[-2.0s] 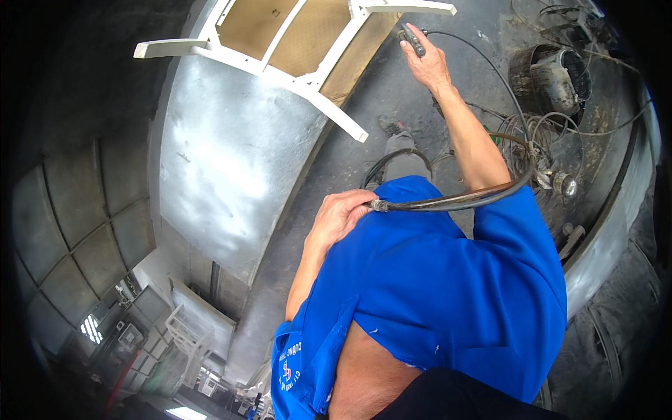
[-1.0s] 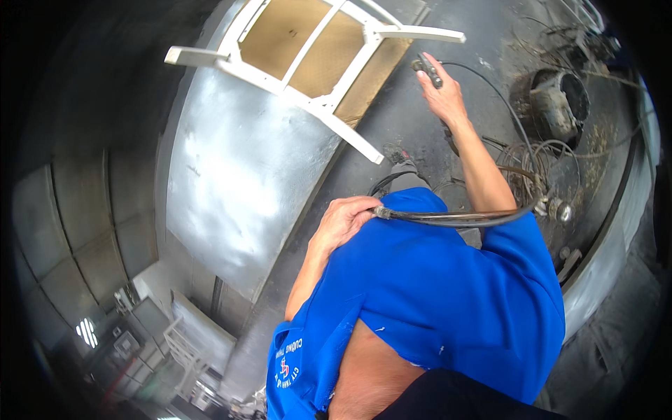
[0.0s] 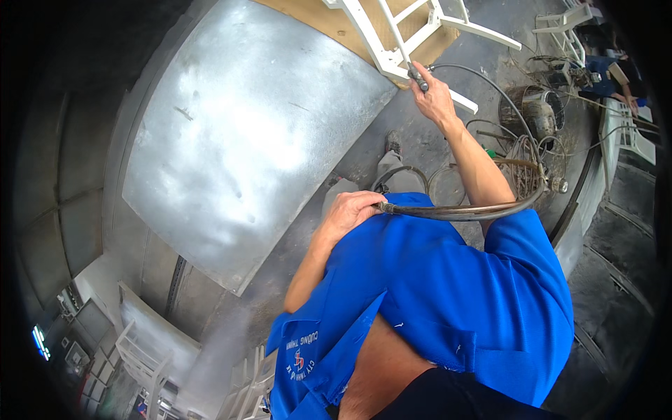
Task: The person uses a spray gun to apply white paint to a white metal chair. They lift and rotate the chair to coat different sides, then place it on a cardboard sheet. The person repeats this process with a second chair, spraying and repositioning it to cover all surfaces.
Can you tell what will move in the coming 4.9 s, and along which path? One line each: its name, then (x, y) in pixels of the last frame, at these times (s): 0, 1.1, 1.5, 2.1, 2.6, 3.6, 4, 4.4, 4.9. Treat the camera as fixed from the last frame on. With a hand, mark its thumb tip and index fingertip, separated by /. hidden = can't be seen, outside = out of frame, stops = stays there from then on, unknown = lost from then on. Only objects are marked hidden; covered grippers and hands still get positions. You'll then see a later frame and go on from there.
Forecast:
metal spray gun: (417, 77) (419, 78) (400, 23) (418, 79) (475, 83) (510, 45) (501, 52) (482, 15) outside
black spray hose: (488, 212) (481, 229) (475, 227) (472, 247) (497, 274) (544, 211) (560, 197) (563, 184) (579, 190)
left hand: (376, 209)/(385, 200) (364, 219)/(370, 207) (361, 222)/(367, 212) (357, 230)/(365, 222) (379, 217)/(392, 211) (439, 184)/(449, 178) (449, 151)/(462, 148) (443, 132)/(457, 128) (441, 121)/(455, 118)
right hand: (410, 79)/(413, 61) (411, 83)/(414, 64) (388, 29)/(394, 7) (406, 83)/(413, 64) (458, 86)/(473, 56) (500, 46)/(505, 16) (490, 54)/(487, 25) (475, 18)/(469, 0) outside

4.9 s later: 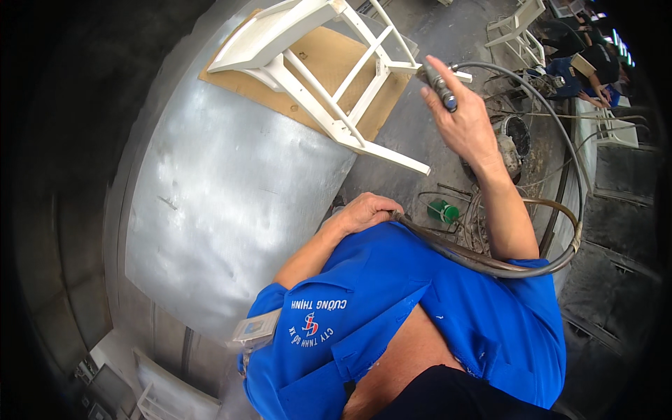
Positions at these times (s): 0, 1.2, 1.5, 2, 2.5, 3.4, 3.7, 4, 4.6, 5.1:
metal spray gun: (438, 85) (512, 254) (500, 269) (494, 259) (498, 232) hidden hidden hidden hidden hidden
black spray hose: (520, 271) (478, 291) (537, 317) (537, 317) (537, 317) (537, 317) (537, 317) hidden hidden hidden
white mesh-back chair: (320, 68) (320, 68) (320, 68) (320, 68) (320, 68) (320, 68) (320, 68) (320, 68) (332, 58) (319, 53)
left hand: (387, 218)/(400, 211) (449, 258)/(455, 255) (468, 245)/(467, 242) (509, 247)/(505, 242) (504, 232)/(500, 228) (463, 225)/(462, 216) (413, 203)/(408, 198) (397, 162)/(396, 168) (401, 149)/(400, 159) (402, 156)/(396, 167)
right hand: (424, 92)/(426, 64) (508, 259)/(516, 249) (494, 270)/(504, 259) (486, 263)/(495, 247) (495, 293)/(492, 277) (467, 286)/(463, 289) (447, 265)/(447, 266) (457, 222)/(456, 219) outside outside

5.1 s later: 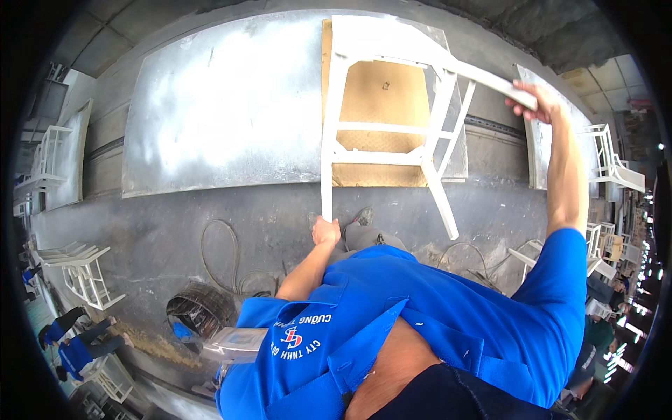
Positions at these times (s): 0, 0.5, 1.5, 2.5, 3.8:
white mesh-back chair: (388, 94) (399, 90) (411, 101) (197, 43) (253, 40)
left hand: (335, 221)/(323, 222) (337, 235)/(323, 230) (349, 32)/(335, 36) (94, 95)/(100, 82) (279, 169)/(267, 165)
right hand: (514, 84)/(510, 91) (513, 177)/(512, 170) (494, 250)/(493, 232) (317, 145)/(325, 132) (398, 183)/(391, 189)

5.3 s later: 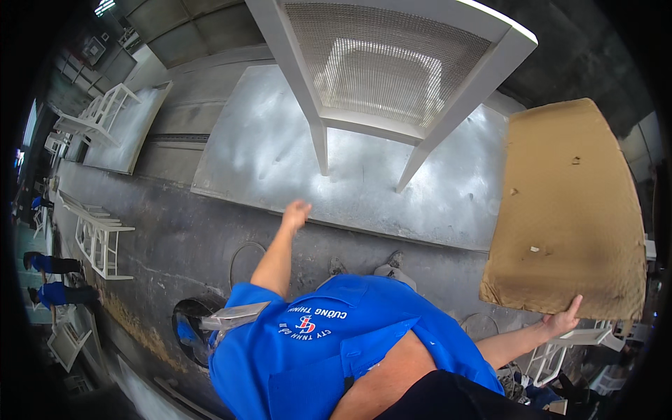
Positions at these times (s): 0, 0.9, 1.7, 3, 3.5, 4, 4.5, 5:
white mesh-back chair: (378, 89) (382, 76) (437, 104) (488, 140) stops
brown cardboard sheet: (567, 215) (624, 222) (615, 309) (468, 32) (339, 18) (308, 102) (281, 106) (256, 118)
left hand: (310, 206)/(305, 203) (319, 91)/(305, 74) (398, 108)/(381, 95) (215, 296)/(217, 297) (266, 310)/(268, 312) (193, 239)/(196, 241) (192, 248)/(193, 250) (144, 216)/(146, 218)
right hand: (577, 301)/(578, 297) (593, 252)/(600, 247) (605, 344)/(615, 345) (482, 39)/(507, 27) (361, 52)/(358, 47) (316, 129)/(316, 130) (284, 148)/(285, 151) (252, 175)/(257, 194)

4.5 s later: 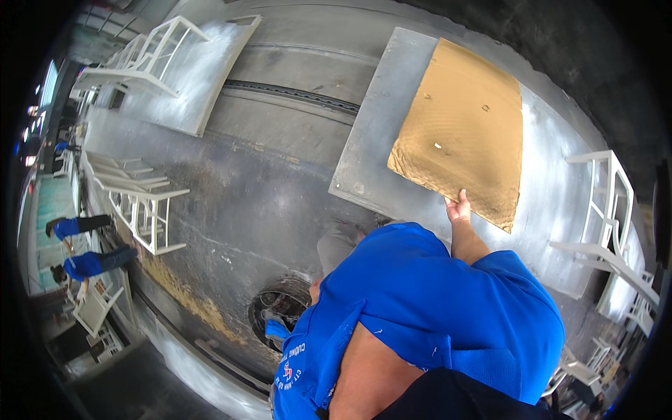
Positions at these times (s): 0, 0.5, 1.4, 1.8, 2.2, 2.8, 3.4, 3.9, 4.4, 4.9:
white mesh-back chair: (152, 58) (152, 58) (152, 58) (152, 58) (152, 58) (161, 51) (167, 62) (230, 61) (334, 75) (522, 138)
brown cardboard sheet: (464, 131) (442, 138) (460, 161) stops
left hand: (324, 276)/(323, 276) (247, 239)/(250, 239) (189, 177)/(193, 180) (167, 120)/(172, 122) (100, 82)/(104, 84) (105, 76)/(108, 77) (100, 88)/(109, 75) (113, 66)/(120, 57) (95, 38)/outside unknown
right hand: (463, 188)/(457, 185) (418, 207)/(415, 225) (271, 122)/(277, 124) (237, 90)/(244, 90) (213, 98)/(222, 102) (198, 51)/(205, 54) (202, 72)/(209, 76) (227, 164)/(235, 147) (278, 247)/(299, 225) (409, 279)/(429, 252)

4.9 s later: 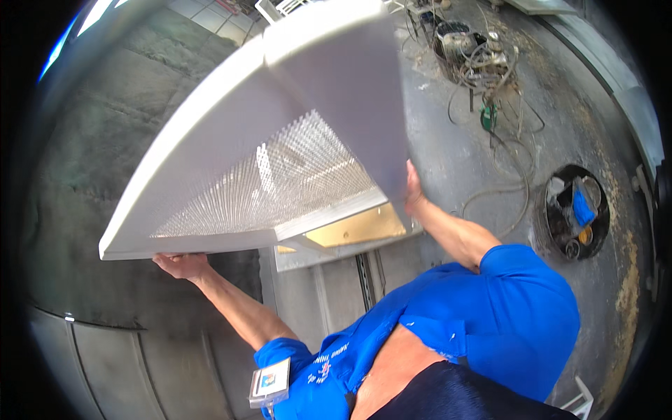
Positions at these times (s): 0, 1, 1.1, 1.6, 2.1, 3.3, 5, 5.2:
metal spray gun: hidden hidden hidden hidden (481, 103) (414, 59) (390, 49) (379, 36)
black spray hose: (504, 82) (504, 82) (504, 82) (504, 82) (522, 93) (479, 36) (431, 35) (430, 36)
white mesh-back chair: (284, 173) (303, 181) stops
left hand: (150, 254)/(170, 244) (203, 231)/(205, 230) (238, 249)/(246, 249) (429, 128)/(424, 131) (489, 104)/(482, 104) (426, 65)/(420, 62) (417, 61)/(416, 66) (418, 60)/(417, 64)
right hand: (411, 159)/(387, 166) (368, 161)/(375, 168) (396, 154)/(404, 159) (497, 110)/(507, 122) (515, 110)/(509, 112) (408, 54)/(401, 57) (387, 49)/(385, 49) (375, 33)/(373, 36)

